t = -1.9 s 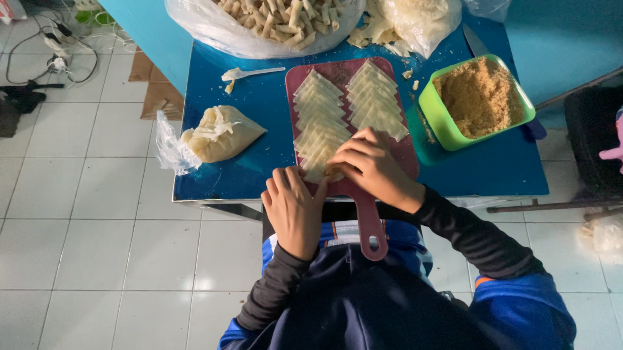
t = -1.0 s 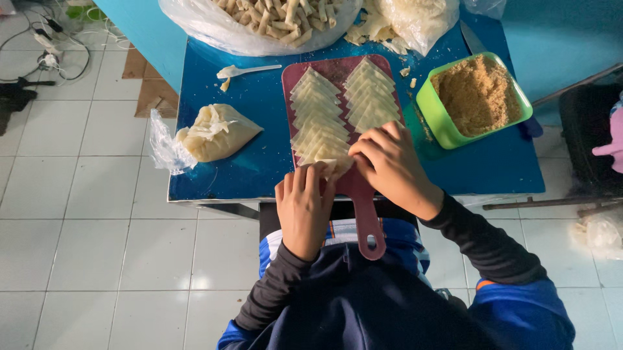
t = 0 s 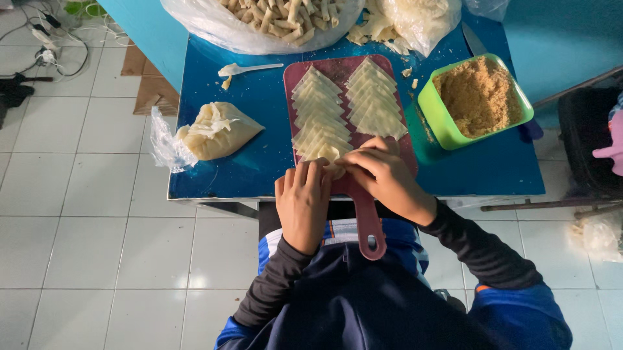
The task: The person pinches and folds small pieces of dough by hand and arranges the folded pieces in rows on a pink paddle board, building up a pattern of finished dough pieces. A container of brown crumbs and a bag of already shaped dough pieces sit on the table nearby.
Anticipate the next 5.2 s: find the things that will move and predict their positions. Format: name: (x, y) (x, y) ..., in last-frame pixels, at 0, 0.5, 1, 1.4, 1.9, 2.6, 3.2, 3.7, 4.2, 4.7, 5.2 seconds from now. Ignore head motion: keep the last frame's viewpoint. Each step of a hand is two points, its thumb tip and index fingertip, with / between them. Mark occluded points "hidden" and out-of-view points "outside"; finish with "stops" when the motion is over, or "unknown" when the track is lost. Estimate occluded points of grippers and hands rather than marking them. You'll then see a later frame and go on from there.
thin pale dough wrapper: (333, 168) (330, 170) (328, 166) (330, 164) (329, 166) (329, 158) (329, 161) (328, 162) (325, 159) (331, 145) hidden
left hand: (328, 174)/(323, 163) (326, 184)/(324, 172) (321, 166)/(318, 159) (322, 164)/(319, 155) (318, 177)/(321, 160) (320, 163)/(321, 149) (321, 165)/(319, 148) (318, 172)/(320, 152) (320, 170)/(312, 147) (321, 174)/(316, 165) (319, 178)/(319, 161)
right hand: (349, 171)/(340, 159) (349, 176)/(341, 167) (335, 167)/(335, 157) (337, 163)/(337, 151) (338, 169)/(340, 160) (342, 161)/(339, 152) (342, 163)/(337, 151) (337, 164)/(335, 154) (336, 167)/(326, 148) (341, 150)/(337, 140) (426, 60)/(442, 65)

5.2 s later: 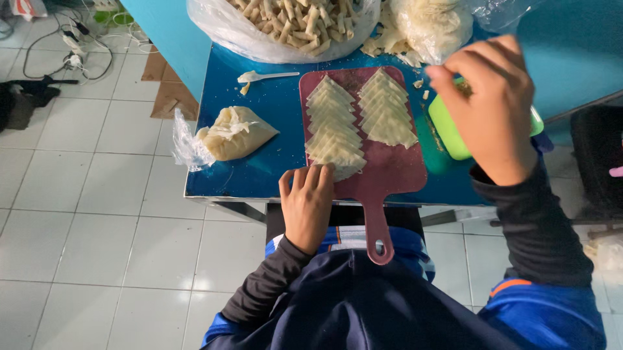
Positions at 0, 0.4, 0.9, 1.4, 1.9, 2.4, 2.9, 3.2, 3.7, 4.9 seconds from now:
left hand: (328, 183)/(329, 167) (329, 178)/(328, 165) (329, 175)/(322, 161) (323, 176)/(311, 164) (334, 176)/(314, 161) (328, 179)/(306, 167) (327, 180)/(311, 174) (328, 177)/(316, 170) (338, 177)/(329, 168) (338, 175)/(333, 157)
right hand: (437, 73)/(453, 78) (464, 134)/(464, 125) (466, 123)/(468, 119) (384, 138)/(387, 134) (341, 169)/(336, 157) (346, 168)/(337, 162) (349, 164)/(332, 159) (341, 166)/(340, 159) (358, 162)/(362, 156) (348, 165)/(346, 155)

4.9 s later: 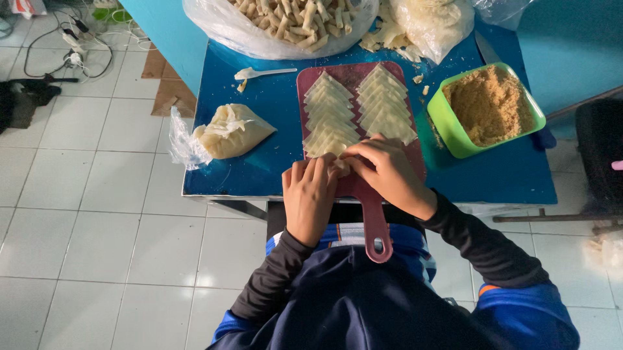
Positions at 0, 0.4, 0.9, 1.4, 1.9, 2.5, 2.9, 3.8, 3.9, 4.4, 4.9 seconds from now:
left hand: (338, 172)/(332, 154) (332, 175)/(325, 161) (326, 182)/(332, 168) (325, 160)/(321, 155) (329, 165)/(328, 151) (326, 170)/(325, 161) (331, 174)/(331, 162) (340, 186)/(339, 165) (340, 186)/(339, 165) (331, 167)/(326, 148) (330, 158)/(328, 149)
right hand: (348, 162)/(345, 152) (355, 172)/(343, 163) (356, 173)/(348, 164) (344, 162)/(346, 155) (342, 162)/(343, 156) (339, 155)/(344, 150) (339, 155)/(342, 150) (339, 152)/(342, 149) (339, 149)/(341, 147) (340, 152)/(340, 145) (341, 160)/(342, 147)

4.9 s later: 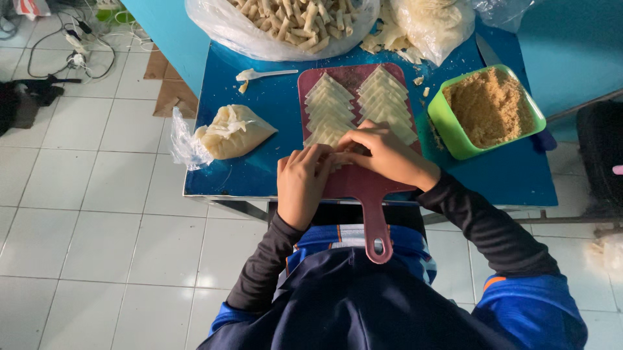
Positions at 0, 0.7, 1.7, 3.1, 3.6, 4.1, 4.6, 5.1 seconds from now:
thin pale dough wrapper: (339, 157) (338, 160) (338, 153) (336, 158) (336, 151) (357, 148) hidden hidden
left hand: (331, 159)/(329, 150) (326, 172)/(334, 158) (327, 165)/(331, 148) (327, 169)/(328, 147) (331, 162)/(317, 134) (329, 184)/(325, 159) (331, 175)/(325, 159) (317, 172)/(310, 154)
right hand: (342, 161)/(342, 148) (351, 164)/(350, 157) (348, 157)/(347, 151) (346, 162)/(344, 152) (354, 159)/(346, 147) (360, 146)/(365, 140) (460, 99)/(463, 103) (456, 124)/(458, 115)

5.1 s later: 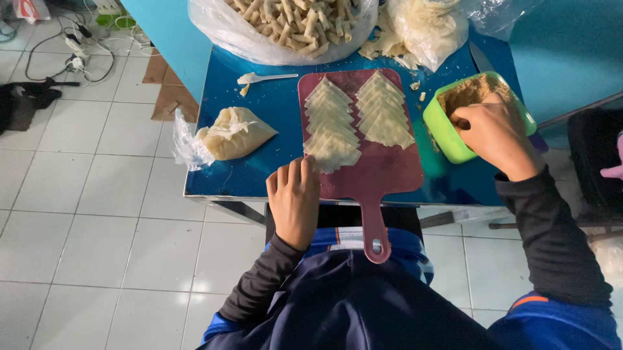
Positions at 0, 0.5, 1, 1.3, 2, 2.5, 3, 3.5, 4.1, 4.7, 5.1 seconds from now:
left hand: (316, 175)/(309, 157) (313, 166)/(307, 163) (334, 166)/(312, 158) (327, 159)/(310, 160) (335, 170)/(315, 163) (336, 165)/(325, 154) (334, 168)/(333, 157) (336, 166)/(332, 153) (329, 174)/(331, 163) (337, 168)/(325, 154) (331, 157)/(328, 153)
right hand: (452, 129)/(453, 120) (432, 111)/(435, 111) (338, 161)/(333, 150) (339, 156)/(339, 151) (337, 159)/(335, 152) (358, 156)/(360, 148) (355, 156)/(357, 149) (344, 157)/(342, 147) (350, 165)/(348, 159) (341, 160)/(340, 150) (345, 158)/(345, 148)

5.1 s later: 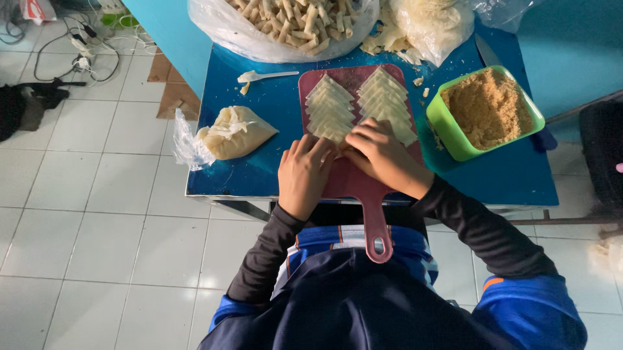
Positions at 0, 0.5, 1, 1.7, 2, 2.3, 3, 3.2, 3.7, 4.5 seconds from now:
left hand: (333, 155)/(331, 150) (329, 170)/(334, 153) (335, 156)/(335, 146) (328, 155)/(332, 143) (329, 156)/(327, 147) (333, 161)/(329, 148) (329, 155)/(328, 141) (329, 153)/(327, 146) (332, 158)/(327, 149) (323, 166)/(321, 137)
right hand: (347, 155)/(347, 146) (355, 162)/(347, 151) (343, 157)/(347, 146) (349, 156)/(347, 148) (351, 156)/(346, 149) (349, 156)/(347, 148) (350, 154)/(345, 145) (347, 152)/(344, 142) (346, 158)/(342, 146) (341, 155)/(332, 137)

